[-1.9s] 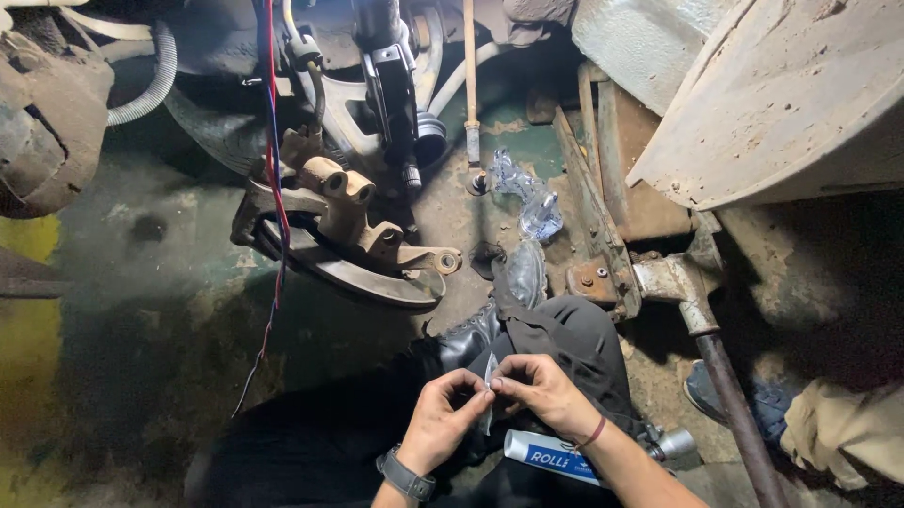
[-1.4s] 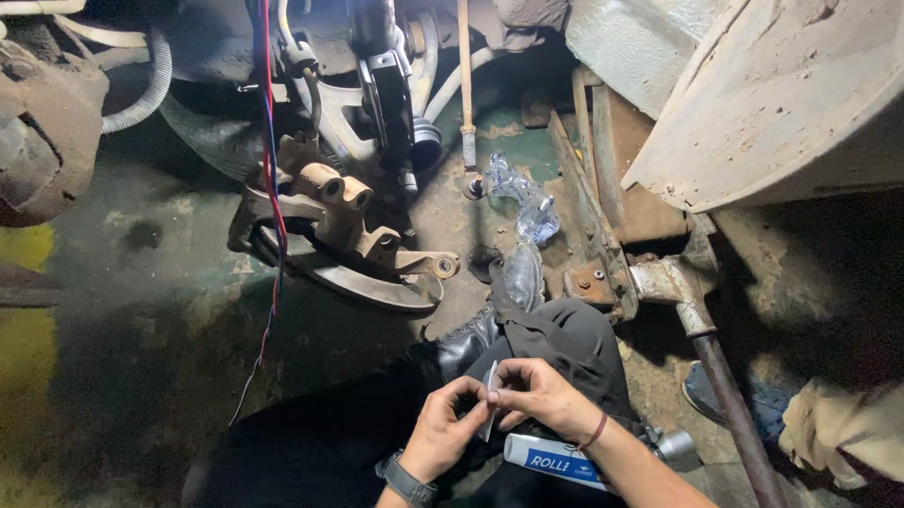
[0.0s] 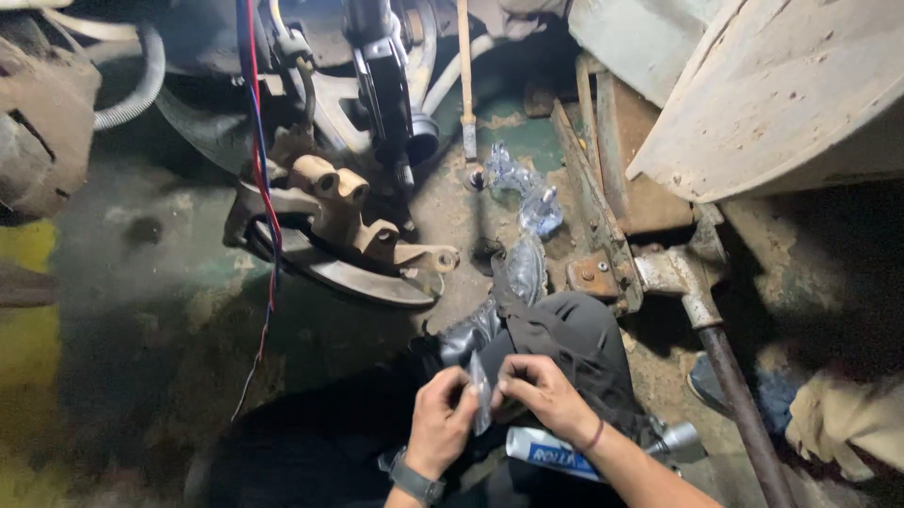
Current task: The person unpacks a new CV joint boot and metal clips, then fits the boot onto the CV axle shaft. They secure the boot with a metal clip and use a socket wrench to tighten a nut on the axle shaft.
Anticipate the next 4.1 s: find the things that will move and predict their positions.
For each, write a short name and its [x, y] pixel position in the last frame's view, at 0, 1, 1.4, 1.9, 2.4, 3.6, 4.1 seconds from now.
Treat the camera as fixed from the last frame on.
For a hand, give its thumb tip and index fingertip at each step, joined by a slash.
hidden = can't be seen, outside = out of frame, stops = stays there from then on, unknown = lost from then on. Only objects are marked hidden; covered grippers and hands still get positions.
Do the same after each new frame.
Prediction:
small clear plastic bag: [479, 391] [479, 388] [460, 398] [474, 404] [476, 405] [569, 504] [569, 504]
small metal band clamp: hidden hidden hidden hidden hidden [492, 381] [515, 386]
large metal band clamp: hidden hidden hidden hidden hidden [492, 375] [514, 382]
silver hex nut: hidden hidden hidden hidden hidden [495, 412] [551, 414]
left hand: [475, 395]/[471, 395] [453, 394]/[455, 393] [388, 385]/[434, 357] [437, 376]/[465, 372] [442, 377]/[472, 374] [453, 375]/[493, 354] [472, 374]/[519, 357]
right hand: [504, 385]/[503, 396] [517, 368]/[498, 345] [491, 383]/[489, 371] [480, 429]/[476, 379] [503, 412]/[502, 401] [515, 436]/[496, 408] [553, 440]/[555, 411]

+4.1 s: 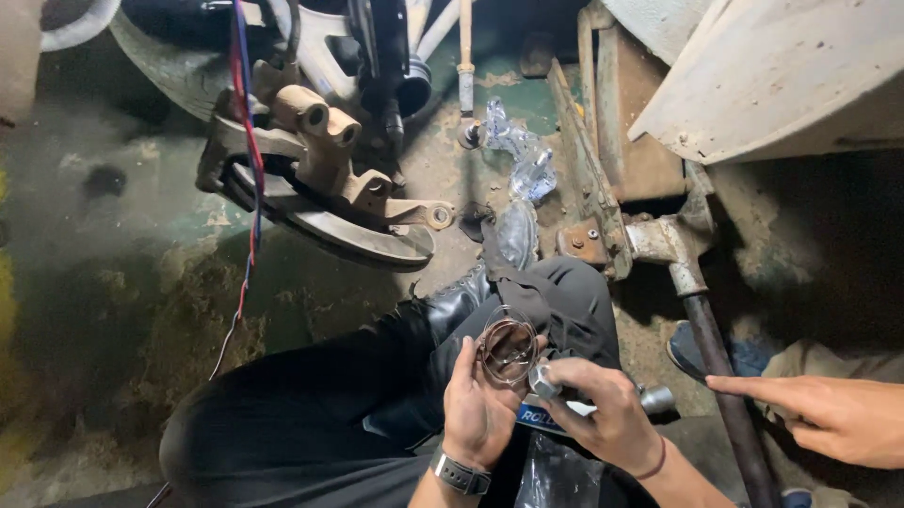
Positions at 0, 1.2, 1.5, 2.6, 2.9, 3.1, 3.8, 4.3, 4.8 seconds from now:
small metal band clamp: [507, 353] hidden hidden [553, 328] [559, 325] [556, 327] [532, 336] [525, 355] hidden
large metal band clamp: [507, 349] hidden hidden [564, 322] [572, 318] [575, 318] hidden hidden [573, 313]
silver hex nut: [544, 380] [598, 337] [576, 339] [564, 372] stops
left hand: [465, 341]/[512, 324] [569, 339]/[570, 292] [550, 350]/[571, 307] [548, 384]/[552, 365] [550, 382]/[544, 353] [544, 370]/[539, 334] [526, 371]/[529, 334] [512, 376]/[525, 354] [531, 411]/[535, 399]
right hand: [544, 406]/[548, 377] [608, 352]/[590, 330] [592, 340]/[577, 340] [575, 316]/[583, 312] [584, 318]/[588, 307] [573, 324]/[578, 315] [544, 330]/[547, 321] [527, 339]/[526, 335] [517, 368]/[521, 363]

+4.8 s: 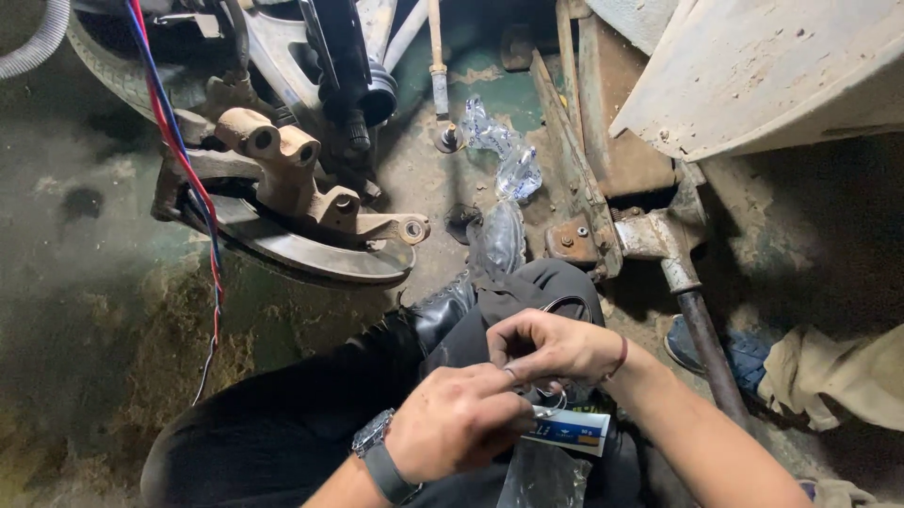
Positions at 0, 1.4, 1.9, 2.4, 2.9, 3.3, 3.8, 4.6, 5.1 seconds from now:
small metal band clamp: hidden [480, 384] [469, 370] [470, 368] [464, 390] [465, 384] [474, 376] [436, 426] [401, 422]
black rubber CV boot: [373, 93] [373, 93] [373, 93] [373, 93] [373, 93] [373, 93] [373, 93] [373, 93] [394, 91]
steel CV axle shaft: [357, 131] [357, 131] [357, 131] [357, 131] [357, 131] [357, 131] [357, 131] [385, 145] [402, 153]
left hand: [518, 430]/[522, 417] [455, 384]/[469, 396] [436, 365]/[474, 370] [448, 372]/[458, 378] [441, 386]/[448, 396] [407, 379]/[417, 411] [443, 356]/[459, 379] [414, 454]/[434, 434] [376, 461]/[397, 442]
right hand: [506, 381]/[511, 374] [504, 376]/[524, 404] [494, 367]/[484, 372] [486, 369]/[470, 350] [487, 410]/[487, 400] [506, 401]/[511, 387] [490, 373]/[478, 347] [359, 141]/[351, 156] [390, 130]/[392, 134]

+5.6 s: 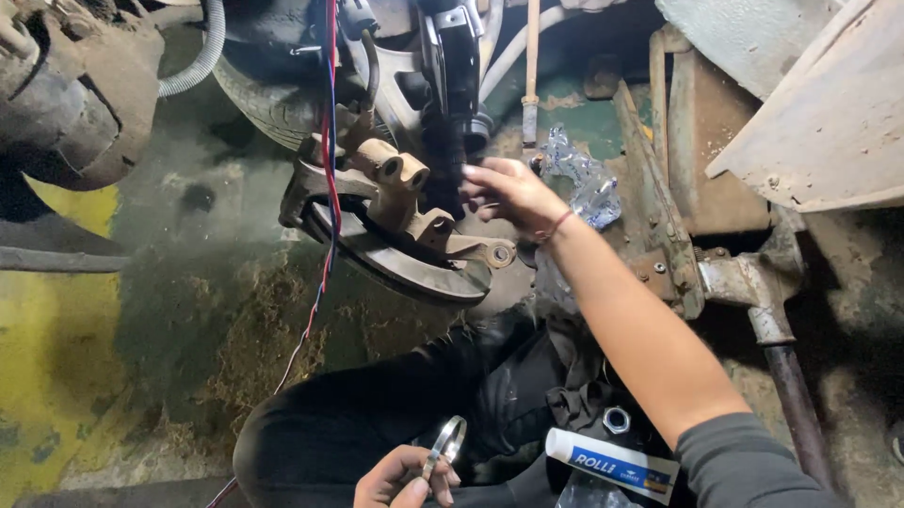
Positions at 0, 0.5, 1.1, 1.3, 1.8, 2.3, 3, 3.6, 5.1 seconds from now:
small metal band clamp: [445, 446] [455, 449] [446, 455] [447, 458] [437, 454] [388, 442] [540, 340] [565, 333] [581, 173]
black rubber CV boot: [468, 133] [475, 121] [482, 135] [482, 142] [502, 177] [512, 198] [602, 376] [592, 361] [591, 203]
steel CV axle shaft: hidden hidden hidden hidden [485, 134] [485, 134] [485, 134] [485, 134] [498, 70]
left hand: [421, 481]/[440, 465] [431, 484]/[450, 469] [422, 492]/[439, 475] [424, 493]/[440, 480] [421, 495]/[435, 482] [403, 484]/[407, 483] [520, 366]/[522, 339] [543, 388]/[564, 346] [511, 132]/[506, 151]
right hand: [468, 169]/[473, 178] [486, 46]/[472, 92] [478, 72]/[467, 98] [475, 83]/[464, 104] [502, 128]/[486, 141] [496, 163]/[512, 173] [667, 371]/[571, 317] [577, 408]/[584, 297] [604, 181]/[582, 162]

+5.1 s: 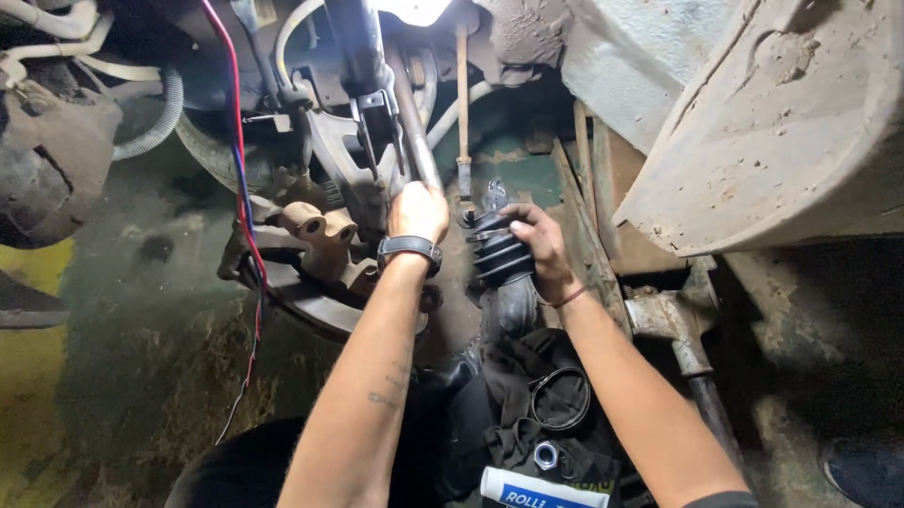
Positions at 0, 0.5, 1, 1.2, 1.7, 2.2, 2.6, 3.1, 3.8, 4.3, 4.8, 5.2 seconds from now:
small metal band clamp: [489, 222] [463, 229] [462, 217] [462, 212] [465, 208] [469, 204] [467, 199] hidden hidden hidden hidden hidden
black rubber CV boot: [499, 248] [471, 256] [469, 247] [464, 239] [464, 229] [477, 232] [476, 226] [467, 214] [443, 149] [445, 145] [471, 143] [472, 136]
steel CV axle shaft: [415, 134] [428, 149] [433, 153] [434, 149] [432, 144] [435, 143] [431, 143] [413, 148] [407, 134] [414, 117] [463, 190] [469, 181]
left hand: [432, 186]/[434, 202] [445, 187]/[440, 202] [452, 193]/[448, 207] [451, 190]/[449, 205] [450, 190]/[450, 205] [448, 186]/[455, 206] [440, 181]/[451, 201] [463, 158]/[426, 184] [429, 136]/[419, 173] [446, 136]/[417, 160] [455, 138]/[442, 134] [456, 123]/[434, 131]
right hand: [507, 229]/[491, 212] [469, 237]/[476, 217] [478, 215]/[468, 216] [477, 216]/[481, 213] [468, 200]/[476, 202] [462, 270]/[480, 264] [483, 242]/[478, 236] [450, 207]/[447, 207] [442, 155]/[444, 161] [430, 156]/[437, 170] [464, 170]/[456, 191] [560, 375]/[556, 370]

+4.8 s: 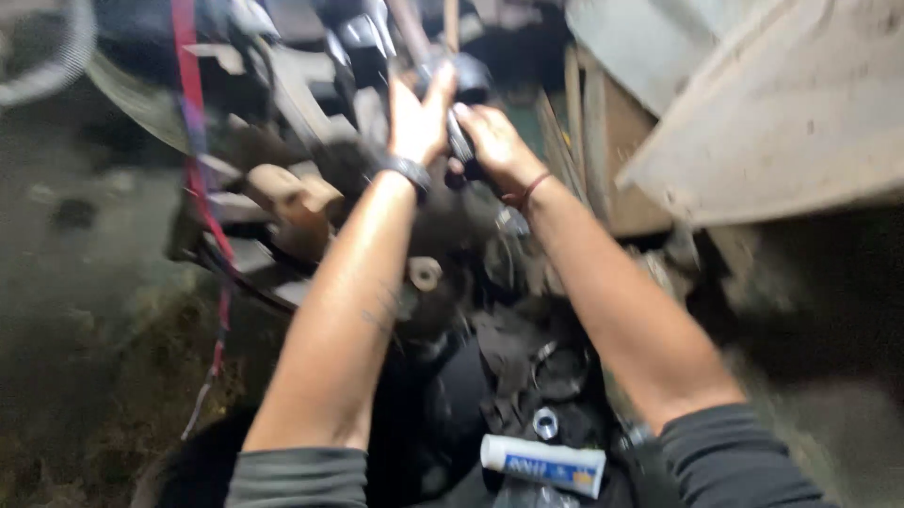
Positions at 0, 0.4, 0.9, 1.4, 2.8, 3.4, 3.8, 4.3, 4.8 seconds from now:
right hand: [460, 110]/[450, 134] [562, 324]/[557, 320] [587, 441]/[587, 426] [580, 394]/[573, 390] [464, 159]/[452, 138] [468, 174]/[451, 135] [473, 139]/[450, 126] [480, 135]/[458, 120] [474, 135]/[465, 119]

